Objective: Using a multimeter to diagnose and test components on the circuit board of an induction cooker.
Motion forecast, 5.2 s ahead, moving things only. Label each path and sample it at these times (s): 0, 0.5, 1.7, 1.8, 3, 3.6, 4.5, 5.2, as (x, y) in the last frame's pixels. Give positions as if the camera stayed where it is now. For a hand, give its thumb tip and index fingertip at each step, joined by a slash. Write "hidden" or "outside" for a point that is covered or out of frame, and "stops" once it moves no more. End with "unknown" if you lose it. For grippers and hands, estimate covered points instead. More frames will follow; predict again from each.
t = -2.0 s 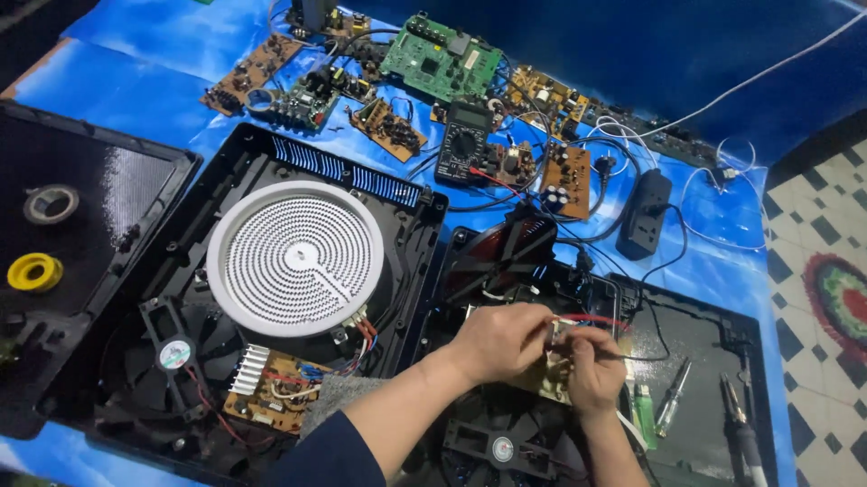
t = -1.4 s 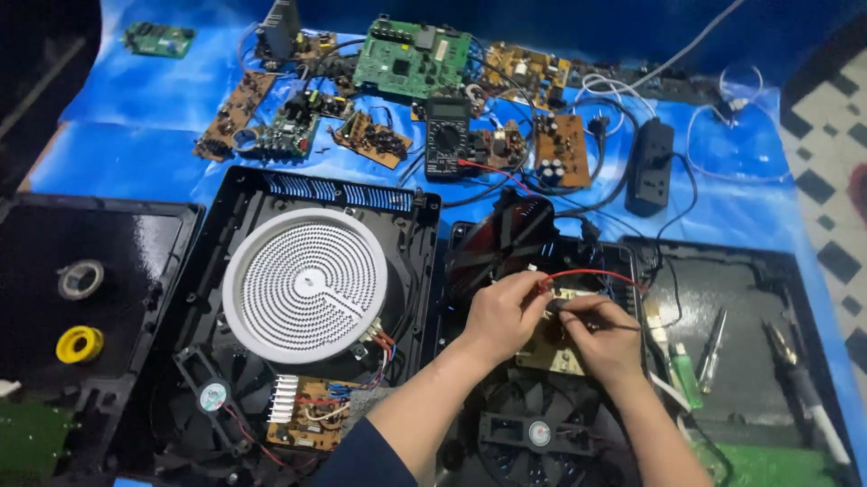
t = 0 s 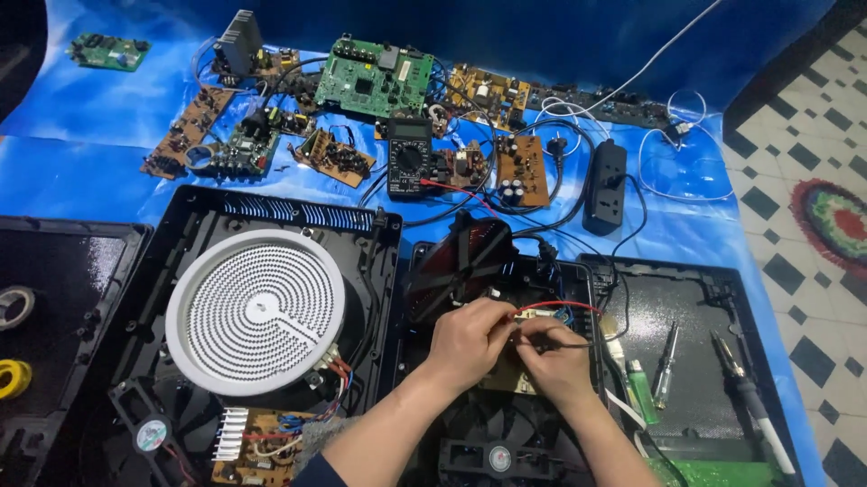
black multimeter probe: (550, 344) (553, 347) (554, 353) (553, 353) (552, 361) stops
left hand: (510, 321)/(513, 314) (510, 318)/(507, 315) (509, 326)/(509, 316) (509, 326)/(509, 317) (511, 332)/(510, 328) (514, 333)/(512, 326) (516, 341)/(506, 344) (517, 343)/(507, 344)
right hand: (520, 336)/(521, 335) (525, 338)/(522, 338) (524, 344)/(522, 347) (523, 345)/(521, 347) (520, 358)/(518, 359) (519, 364)/(517, 365) stops

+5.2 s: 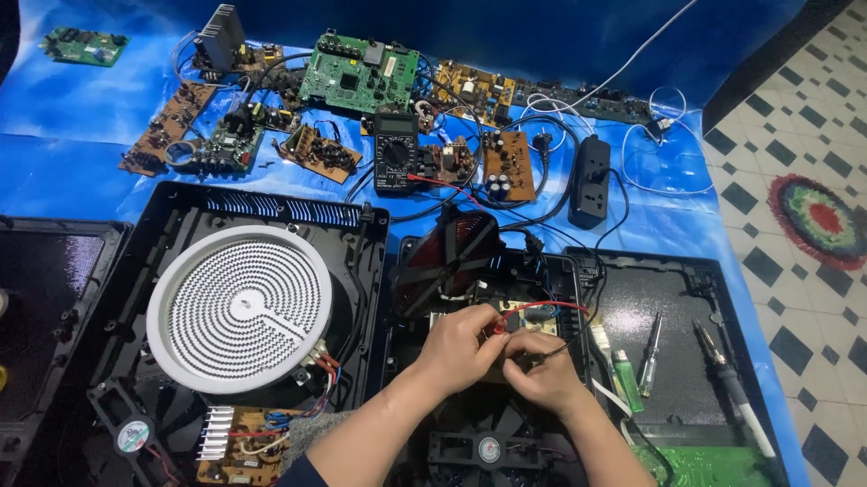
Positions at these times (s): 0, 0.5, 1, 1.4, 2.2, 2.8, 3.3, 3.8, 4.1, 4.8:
red multimeter probe: (499, 323) (491, 301) (508, 301) (503, 294) (517, 303) (517, 304) (519, 304) (519, 304) (522, 308) (524, 310)
black multimeter probe: (536, 357) (566, 341) (569, 332) (569, 327) (569, 331) (559, 334) stops
left hand: (503, 335)/(493, 337) (503, 307)/(501, 301) (512, 302)/(513, 296) (505, 299)/(509, 289) (518, 307)/(521, 301) (520, 308)/(522, 302) (521, 308)/(524, 303) stops
right hand: (506, 358)/(503, 359) (535, 323)/(536, 328) (533, 311)/(536, 307) (538, 315)/(533, 307) (541, 317)/(539, 313) (533, 324)/(528, 311) (533, 328)/(528, 313) stops

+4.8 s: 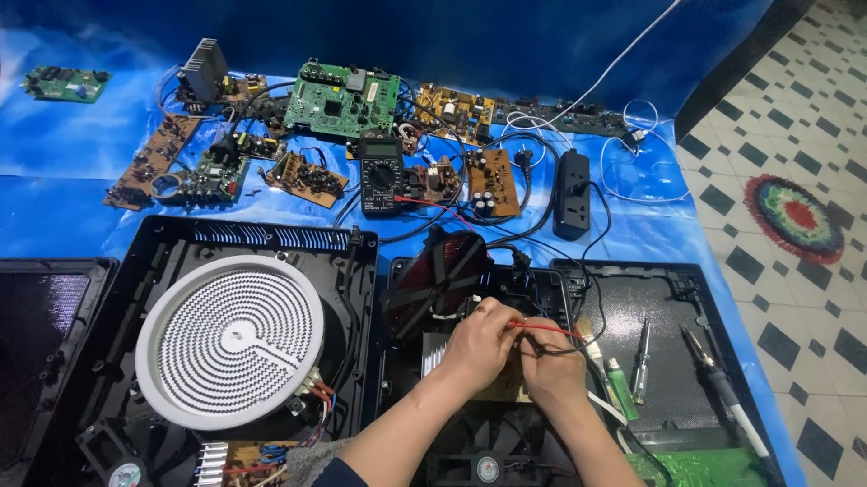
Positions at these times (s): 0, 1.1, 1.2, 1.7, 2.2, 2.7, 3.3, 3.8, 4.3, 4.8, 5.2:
black multimeter probe: (551, 350) (552, 351) (551, 350) (550, 350) (551, 350) (550, 351) (557, 345) (550, 348) (567, 338) stops

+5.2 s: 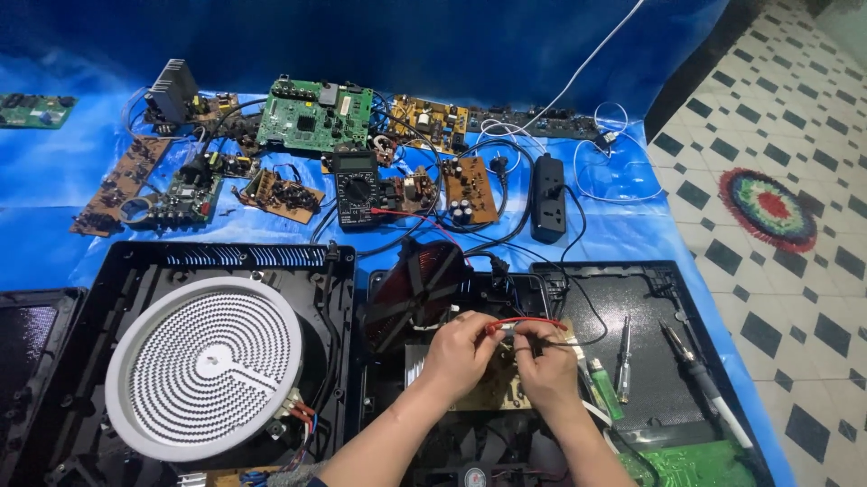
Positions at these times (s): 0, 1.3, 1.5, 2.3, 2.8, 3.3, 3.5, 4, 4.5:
black multimeter probe: (547, 342) (547, 341) (545, 341) (545, 341) (546, 342) (546, 342) (547, 343) (576, 359) (571, 360)
right hand: (521, 337)/(519, 333) (521, 337)/(518, 331) (522, 336)/(517, 332) (523, 337)/(519, 330) (524, 338)/(518, 328) (523, 337)/(518, 329) (524, 337)/(518, 329) (546, 354)/(547, 349) (540, 352)/(541, 345)

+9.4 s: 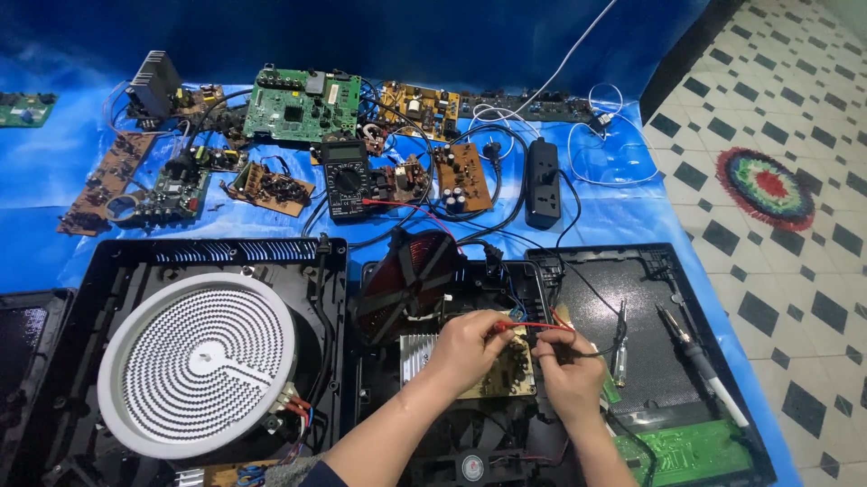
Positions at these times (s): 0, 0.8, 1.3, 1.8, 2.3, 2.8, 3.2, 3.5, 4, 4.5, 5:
black multimeter probe: (569, 353) (570, 356) (558, 357) (559, 356) (568, 355) (565, 356) (558, 358) stops
right hand: (543, 342)/(541, 342) (541, 346)/(538, 342) (531, 349)/(526, 346) (529, 348)/(526, 343) (540, 347)/(538, 342) (540, 346)/(537, 343) (531, 350)/(529, 349) (529, 352)/(525, 351) (536, 352)/(531, 353) (533, 351)/(532, 349) (527, 354)/(526, 353)

